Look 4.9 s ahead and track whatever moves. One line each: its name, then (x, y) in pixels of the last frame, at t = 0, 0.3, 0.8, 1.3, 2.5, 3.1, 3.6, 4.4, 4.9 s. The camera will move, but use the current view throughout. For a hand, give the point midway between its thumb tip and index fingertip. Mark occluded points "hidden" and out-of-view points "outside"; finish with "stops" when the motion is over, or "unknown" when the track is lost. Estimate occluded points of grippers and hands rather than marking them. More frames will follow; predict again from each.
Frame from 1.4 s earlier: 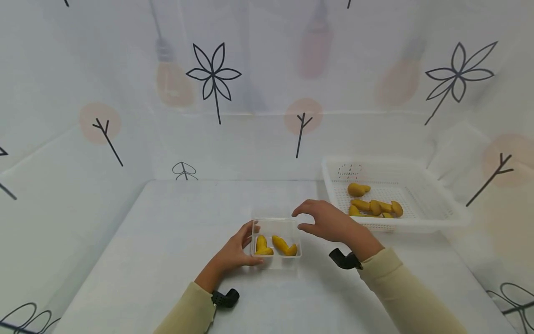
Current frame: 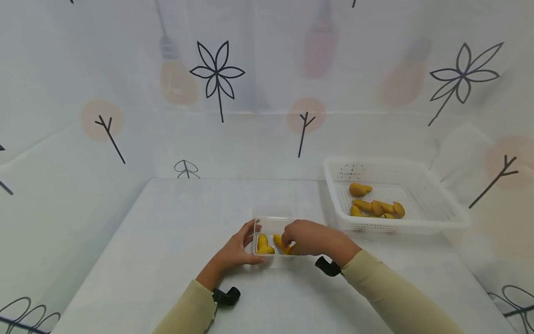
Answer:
yellow toy mushroom: (284, 245) (283, 245) (281, 245) (281, 239) (293, 226) (307, 205) (319, 196) (342, 181) (353, 181)
right hand: (295, 255) (297, 255) (295, 254) (293, 249) (306, 238) (322, 218) (335, 208) (357, 193) (368, 193)

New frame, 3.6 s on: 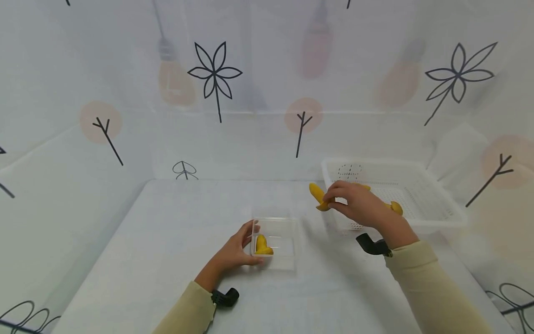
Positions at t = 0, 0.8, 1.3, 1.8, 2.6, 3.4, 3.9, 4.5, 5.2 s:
yellow toy mushroom: (319, 196) (341, 181) (352, 181) (352, 191) (343, 208) stops
right hand: (335, 208) (356, 193) (367, 192) (364, 198) (358, 201) (345, 203) (330, 209) (305, 223) (283, 237)

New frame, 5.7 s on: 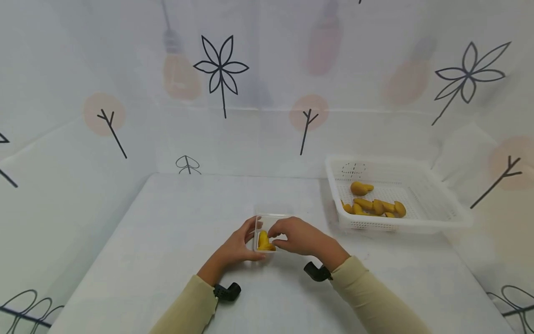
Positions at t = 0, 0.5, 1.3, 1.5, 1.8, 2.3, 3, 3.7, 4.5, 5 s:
yellow toy mushroom: (264, 241) (263, 241) (263, 242) (263, 242) (264, 242) (266, 237) (276, 229) (295, 211) (326, 195) (347, 189)
right hand: (278, 243) (272, 248) (270, 250) (272, 250) (272, 251) (276, 249) (287, 241) (306, 223) (338, 207) (359, 200)

